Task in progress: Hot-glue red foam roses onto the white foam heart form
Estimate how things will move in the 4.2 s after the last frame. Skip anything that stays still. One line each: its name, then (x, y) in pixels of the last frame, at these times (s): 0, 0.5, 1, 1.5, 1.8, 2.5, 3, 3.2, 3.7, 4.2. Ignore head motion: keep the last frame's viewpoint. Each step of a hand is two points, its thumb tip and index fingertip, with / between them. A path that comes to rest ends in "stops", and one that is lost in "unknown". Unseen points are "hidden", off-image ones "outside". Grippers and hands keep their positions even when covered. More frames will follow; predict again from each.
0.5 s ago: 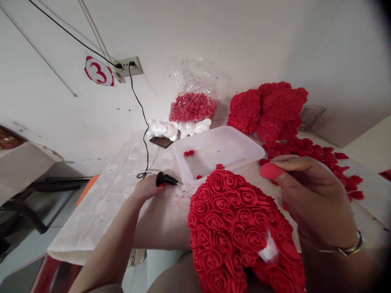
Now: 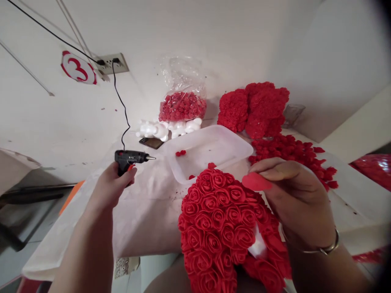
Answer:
rose-covered foam form: (229, 230) (229, 230) (229, 230) (229, 230) (229, 230) (229, 230) (229, 230) (229, 230) (229, 230) (233, 216)
black hot glue gun: (131, 159) (184, 161) (189, 162) (189, 163) (188, 163) (153, 153) (154, 182) (156, 185) (160, 186) (168, 189)
red foam rose: (257, 181) (251, 195) (250, 195) (249, 196) (249, 196) (286, 200) (295, 246) (292, 251) (286, 249) (274, 241)
left hand: (135, 169)/(129, 173) (180, 172)/(170, 166) (176, 174)/(167, 174) (173, 174)/(171, 170) (173, 175)/(165, 175) (157, 166)/(147, 161) (153, 189)/(144, 189) (156, 192)/(147, 189) (194, 238)/(201, 202) outside/(255, 240)
right hand: (256, 182)/(264, 181) (258, 193)/(257, 196) (258, 194)/(260, 198) (258, 192)/(259, 198) (258, 192)/(260, 199) (280, 201)/(304, 201) (296, 238)/(308, 247) (292, 242)/(302, 255) (287, 236)/(296, 251) (281, 237)/(285, 251)

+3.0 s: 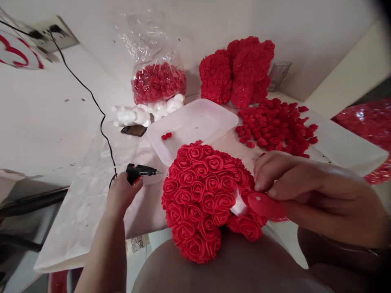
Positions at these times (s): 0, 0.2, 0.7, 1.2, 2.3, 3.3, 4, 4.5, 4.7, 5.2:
rose-covered foam form: (209, 201) (209, 201) (209, 201) (214, 188) (213, 181) (206, 172) (205, 169) (206, 166) stops
red foam rose: (266, 205) (262, 211) (258, 209) (248, 204) (241, 178) hidden hidden hidden hidden hidden
left hand: (141, 178)/(133, 180) (145, 180)/(137, 179) (171, 218)/(174, 182) (248, 288)/(232, 206) (248, 272)/(229, 198) (226, 220)/(217, 186) (225, 203)/(216, 175) (213, 186)/(211, 166) (210, 189)/(209, 158) (225, 191)/(216, 156)
right hand: (268, 197)/(276, 205) (263, 202)/(270, 213) (260, 197)/(265, 210) (255, 199)/(257, 211) (235, 172)/(241, 175) (232, 171)/(236, 184) (232, 163)/(239, 178) (236, 158)/(223, 157) (239, 187)/(239, 140) (238, 190)/(227, 143)

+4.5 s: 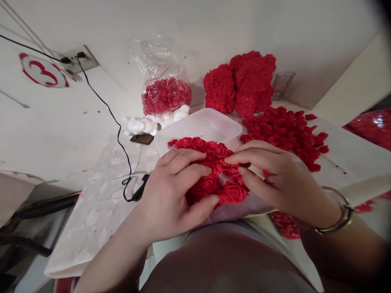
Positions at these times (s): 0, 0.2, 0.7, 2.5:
rose-covered foam form: (211, 175) (211, 174) (212, 175) (213, 199)
left hand: (217, 196)/(215, 176) (214, 199)/(213, 168) (229, 200)/(220, 165) (157, 233)/(146, 177)
right hand: (240, 168)/(227, 167) (243, 197)/(242, 151) (242, 200)/(230, 153) (258, 169)/(226, 151)

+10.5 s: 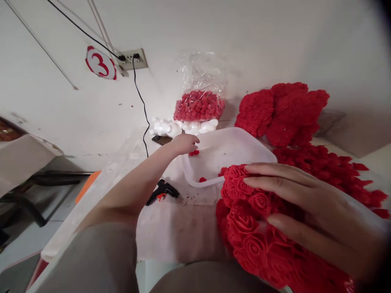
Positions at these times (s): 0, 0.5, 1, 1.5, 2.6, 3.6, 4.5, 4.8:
rose-covered foam form: (269, 228) (258, 217) (280, 227) (280, 227) hidden hidden outside outside
red foam rose: (196, 152) (196, 153) (196, 155) (192, 254) (214, 245) (204, 223) (240, 200) (252, 209)
left hand: (197, 148)/(198, 143) (206, 156)/(205, 152) (199, 158)/(199, 151) (193, 267)/(193, 246) (216, 255)/(216, 218) (206, 226)/(205, 209) (247, 204)/(232, 190) (259, 216)/(236, 193)

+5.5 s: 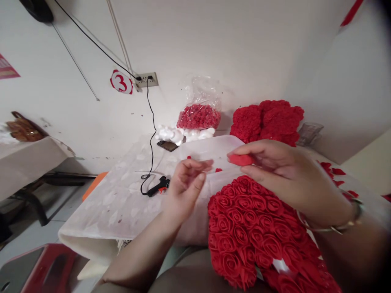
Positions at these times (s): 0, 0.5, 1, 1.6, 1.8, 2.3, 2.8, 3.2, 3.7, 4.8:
black hot glue gun: (159, 186) (167, 184) (173, 181) (188, 172) (194, 174) stops
red foam rose: (241, 160) (244, 212) (250, 203) (257, 188) (257, 185) stops
left hand: (202, 173)/(198, 169) (169, 195)/(163, 188) unknown
right hand: (239, 168)/(232, 161) (242, 220)/(230, 208) (246, 210)/(232, 193) (251, 194)/(247, 181) (250, 191)/(246, 180) (246, 193)/(249, 186) (246, 190)/(248, 185) stops

